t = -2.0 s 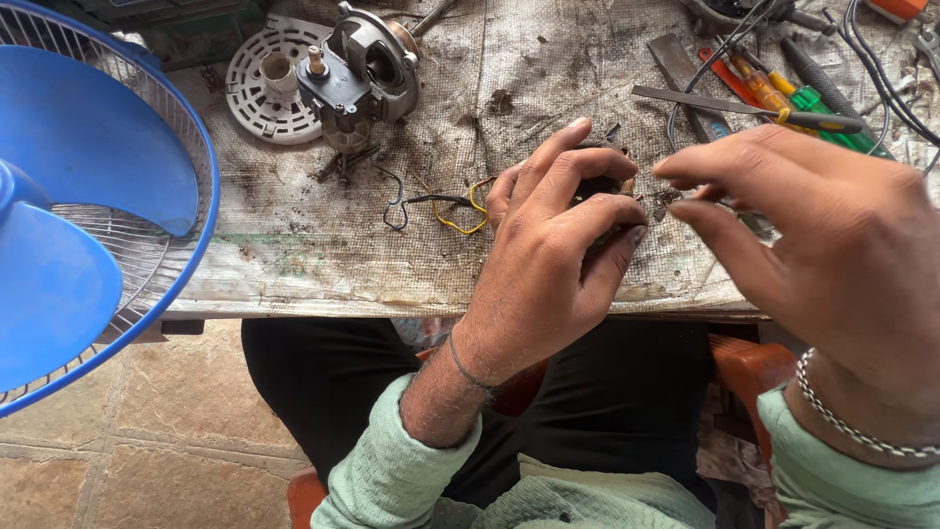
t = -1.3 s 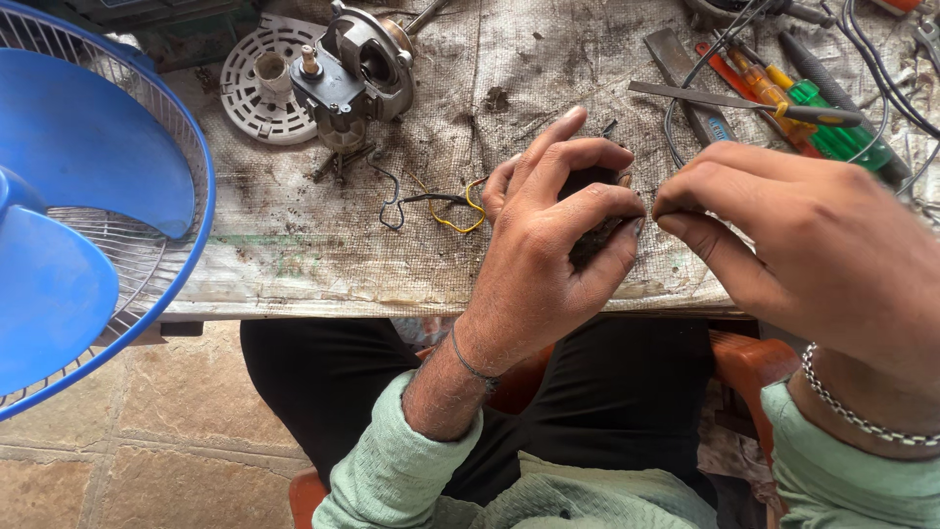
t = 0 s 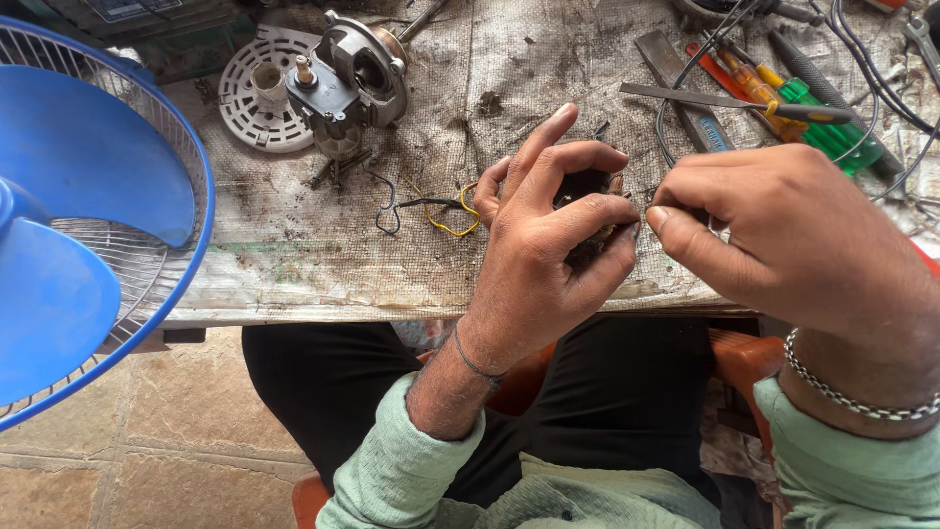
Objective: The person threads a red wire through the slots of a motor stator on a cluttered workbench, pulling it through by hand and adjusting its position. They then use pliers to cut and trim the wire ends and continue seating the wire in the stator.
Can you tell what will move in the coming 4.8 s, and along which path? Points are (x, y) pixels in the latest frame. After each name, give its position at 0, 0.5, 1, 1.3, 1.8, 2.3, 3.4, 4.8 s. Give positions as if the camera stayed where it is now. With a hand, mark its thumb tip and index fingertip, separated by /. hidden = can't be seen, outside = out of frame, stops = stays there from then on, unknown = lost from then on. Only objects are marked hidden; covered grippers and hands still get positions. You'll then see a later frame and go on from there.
right hand: (657, 229)/(686, 225) (643, 217)/(649, 193) (658, 234)/(665, 213) (680, 182)/(679, 165) (662, 230)/(665, 206) (668, 209)/(663, 174) (649, 216)/(654, 195) (647, 213)/(672, 209)

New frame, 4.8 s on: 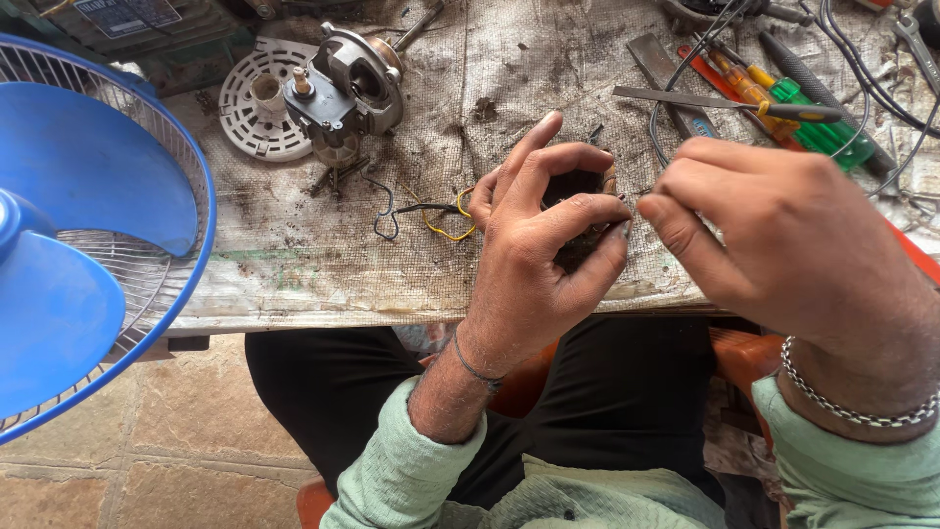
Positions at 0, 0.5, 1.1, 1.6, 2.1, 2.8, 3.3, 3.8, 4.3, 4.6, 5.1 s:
red stator lead wire: (624, 220) (606, 212) (610, 212) (602, 211) (620, 216) stops
left hand: (619, 240)/(628, 227) (610, 226)/(610, 214) (610, 229)/(614, 214) (609, 223)/(610, 211) (619, 233)/(618, 221) stops
right hand: (641, 215)/(665, 210) (648, 196)/(646, 184) (648, 206)/(666, 213) (626, 198)/(633, 189) (670, 206)/(649, 198) (640, 187)/(657, 182) (635, 222)/(644, 202) (669, 190)/(674, 173) (654, 218)/(657, 201) (671, 182)/(656, 198) (671, 201)/(657, 191)

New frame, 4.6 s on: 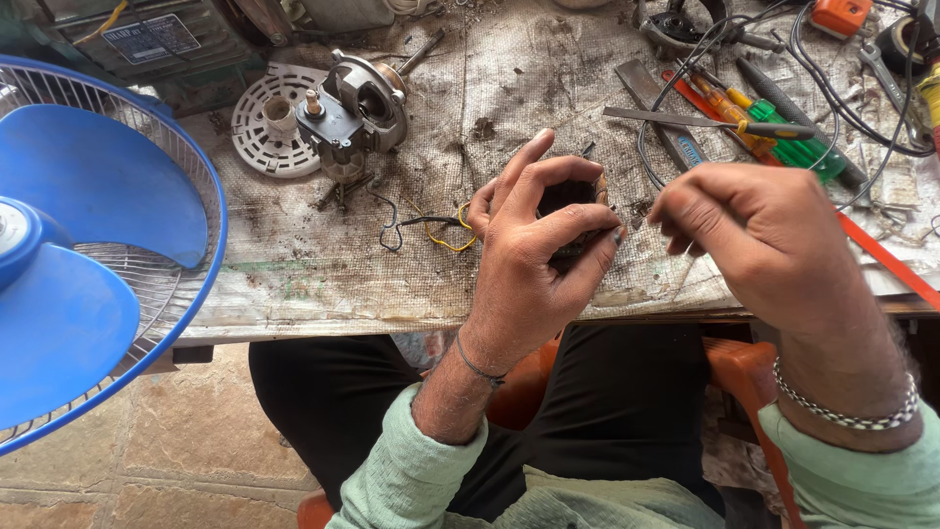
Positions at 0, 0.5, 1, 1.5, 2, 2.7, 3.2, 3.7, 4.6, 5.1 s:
right hand: (661, 197)/(647, 213) (661, 215)/(648, 205) (670, 189)/(664, 185) (658, 214)/(652, 223) (657, 229)/(650, 225) (649, 232)/(657, 226) (624, 235)/(655, 203) (628, 236)/(654, 196) (635, 241)/(653, 206) (650, 239)/(686, 184)

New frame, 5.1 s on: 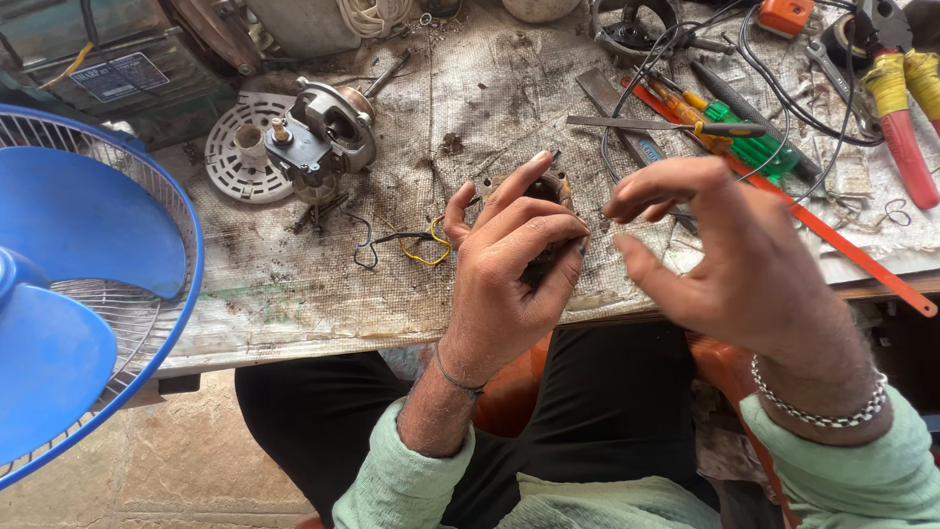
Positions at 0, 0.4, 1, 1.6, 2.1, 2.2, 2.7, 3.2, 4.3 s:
right hand: (614, 243)/(640, 187) (607, 246)/(636, 205) (604, 238)/(603, 221) (617, 236)/(622, 216) (599, 239)/(611, 217) (607, 242)/(608, 225) (599, 231)/(625, 225) (606, 223)/(610, 206) (611, 219)/(603, 209)

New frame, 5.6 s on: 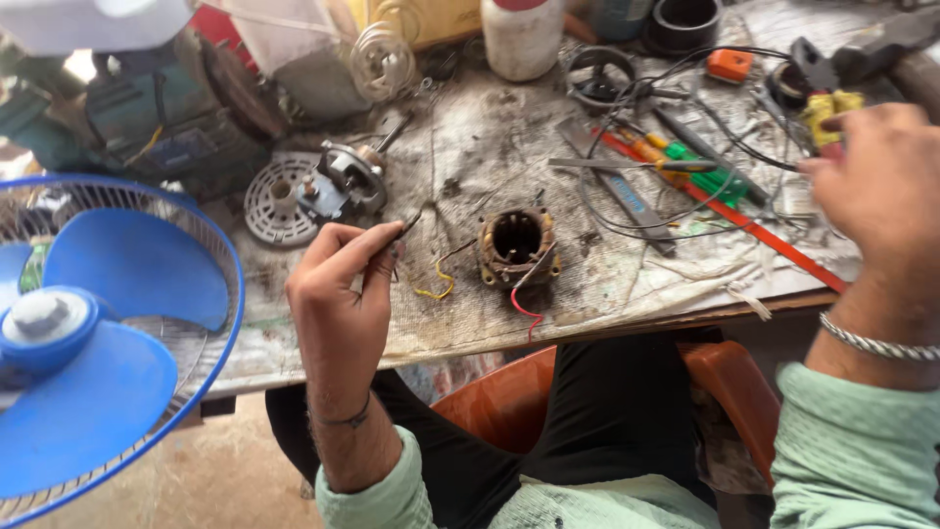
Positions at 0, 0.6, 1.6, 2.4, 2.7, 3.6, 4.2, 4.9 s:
pliers with yellow-taped red handles: (831, 109) (834, 103) (614, 233) (587, 250) (597, 242) (579, 236) stops
short dark sleeved wire piece: (410, 223) (479, 236) (472, 196) (547, 194) (550, 175) (540, 177) (524, 183) (517, 197)
left hand: (399, 244)/(396, 218) (472, 255)/(468, 248) (454, 209)/(460, 190) (498, 219)/(510, 212) (504, 218)/(511, 197) (493, 207)/(494, 200) (486, 204)/(486, 190) (480, 203)/(489, 195)
right hand: (808, 173)/(841, 136) (834, 130)/(855, 139) (590, 266)/(617, 244) (587, 287)/(602, 257) (594, 287)/(604, 257) (579, 283)/(593, 255) stops

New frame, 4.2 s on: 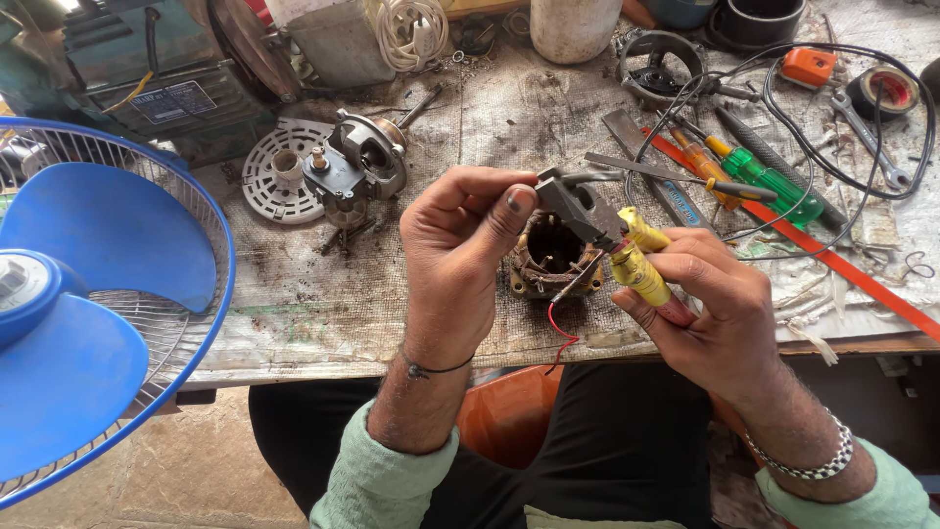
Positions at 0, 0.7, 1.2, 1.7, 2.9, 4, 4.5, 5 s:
short dark sleeved wire piece: (576, 178) (566, 194) (565, 193) (569, 176) (561, 175) (551, 178) stops

